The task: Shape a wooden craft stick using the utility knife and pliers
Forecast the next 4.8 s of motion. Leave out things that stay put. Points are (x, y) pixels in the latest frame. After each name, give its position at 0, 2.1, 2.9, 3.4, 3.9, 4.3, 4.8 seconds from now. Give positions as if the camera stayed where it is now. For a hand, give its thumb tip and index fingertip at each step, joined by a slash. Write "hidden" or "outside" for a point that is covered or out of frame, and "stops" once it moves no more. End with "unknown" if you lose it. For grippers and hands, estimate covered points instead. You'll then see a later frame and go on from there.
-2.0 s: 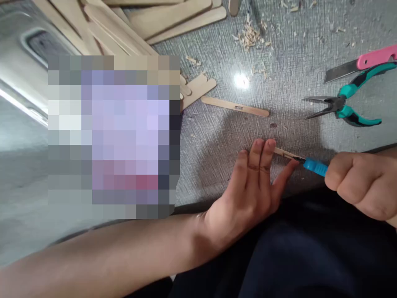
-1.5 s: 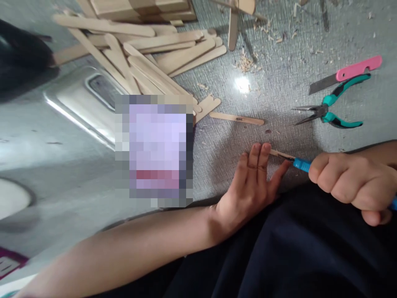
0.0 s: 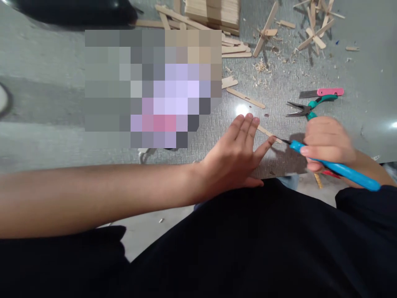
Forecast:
blue utility knife: (331, 163) hidden (306, 135) (309, 133) (306, 133) (311, 135) (316, 135)
left hand: (258, 179)/(274, 137) (261, 184)/(273, 135) (261, 184)/(272, 134) (260, 189)/(272, 137) (258, 183)/(273, 136) (258, 184)/(273, 136) (255, 180)/(268, 136)

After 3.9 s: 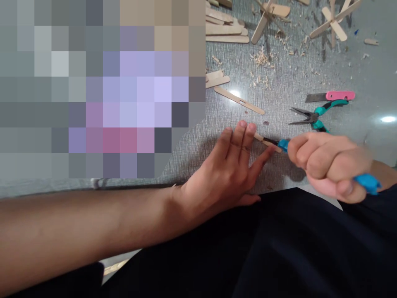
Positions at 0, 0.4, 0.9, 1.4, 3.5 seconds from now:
blue utility knife: (321, 161) (327, 166) (338, 174) (347, 177) hidden
wooden craft stick: (261, 138) (259, 136) (257, 133) (260, 135) (257, 149)
left hand: (254, 192)/(273, 145) (255, 193)/(273, 144) (251, 189)/(267, 142) (251, 191)/(268, 143) (258, 206)/(269, 152)
right hand: (340, 212)/(337, 192) (348, 205)/(337, 185) (357, 212)/(333, 184) (364, 270)/(330, 194) unknown

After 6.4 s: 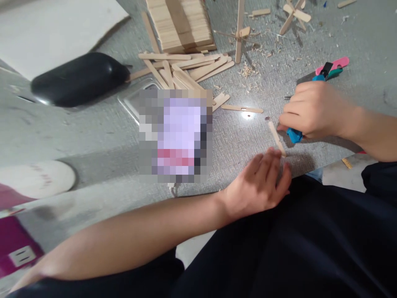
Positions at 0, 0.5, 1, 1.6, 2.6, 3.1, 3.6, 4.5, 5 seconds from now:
blue utility knife: (308, 104) (331, 123) (331, 127) (332, 130) (315, 159) (320, 158) (324, 157) (323, 149) hidden
wooden craft stick: (277, 138) (274, 140) (269, 133) (269, 133) (269, 134) (266, 139) (267, 145) (266, 144) (269, 132)
left hand: (292, 188)/(286, 165) (282, 188)/(287, 145) (285, 186)/(289, 137) (285, 184)/(290, 136) (287, 185)/(284, 141) (288, 189)/(285, 140) (290, 193)/(282, 144) (286, 192)/(284, 144) (278, 181)/(283, 136)
right hand: (278, 124)/(292, 123) (324, 156)/(326, 142) unknown

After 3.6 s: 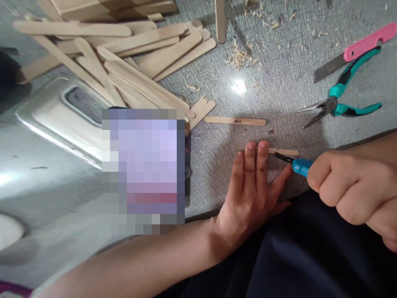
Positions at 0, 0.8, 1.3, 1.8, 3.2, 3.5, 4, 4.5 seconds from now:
blue utility knife: (344, 189) (346, 180) hidden outside (361, 28) (342, 50) (351, 37) (351, 37)
wooden craft stick: (270, 151) (269, 150) (272, 136) (276, 132) (301, 184) (304, 192) (281, 159) (285, 171)
teal-handled needle-nose pliers: (335, 103) (335, 103) (335, 103) (335, 103) (335, 103) (335, 103) (338, 98) (350, 116)
left hand: (293, 202)/(290, 157) (290, 201)/(292, 158) (280, 186)/(289, 142) (282, 184)/(287, 136) (276, 185)/(301, 185) (289, 188)/(301, 191) (266, 162)/(252, 149) (267, 170)/(262, 177)
right hand: outside/(394, 225) outside/(388, 208) (343, 207)/(311, 159) (304, 156)/(297, 124) (357, 37)/(333, 20) (329, 65)/(339, 29) (327, 103)/(323, 91) (323, 112)/(301, 77)

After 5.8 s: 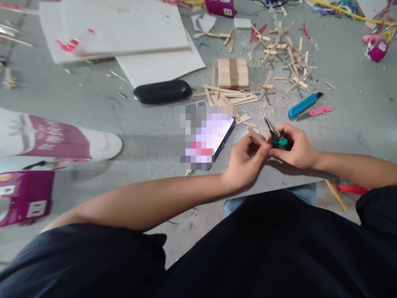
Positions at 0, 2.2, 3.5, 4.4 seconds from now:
teal-handled needle-nose pliers: (279, 139) hidden (289, 144) (290, 143)

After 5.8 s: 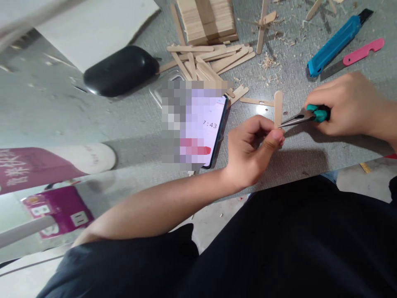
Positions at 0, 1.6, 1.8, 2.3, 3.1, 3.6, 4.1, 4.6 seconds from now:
wooden craft stick: (278, 124) (277, 116) (277, 118) (280, 120) (276, 117) (297, 148) (287, 151) (290, 158)
teal-handled needle-nose pliers: (314, 113) (314, 115) (315, 117) (317, 118) (316, 112) (329, 107) (323, 114) hidden
left hand: (290, 131)/(279, 137) (290, 129)/(268, 122) (292, 133)/(270, 126) (299, 141)/(271, 129) (285, 125)/(268, 120) (309, 149)/(286, 140) (309, 154)/(296, 133) (313, 171)/(286, 149)
right hand: (314, 120)/(319, 117) (309, 121)/(321, 120) (309, 122)/(317, 123) (309, 124)/(315, 124) (314, 117)/(320, 115) (309, 83)/(324, 91) (307, 95)/(307, 94) unknown

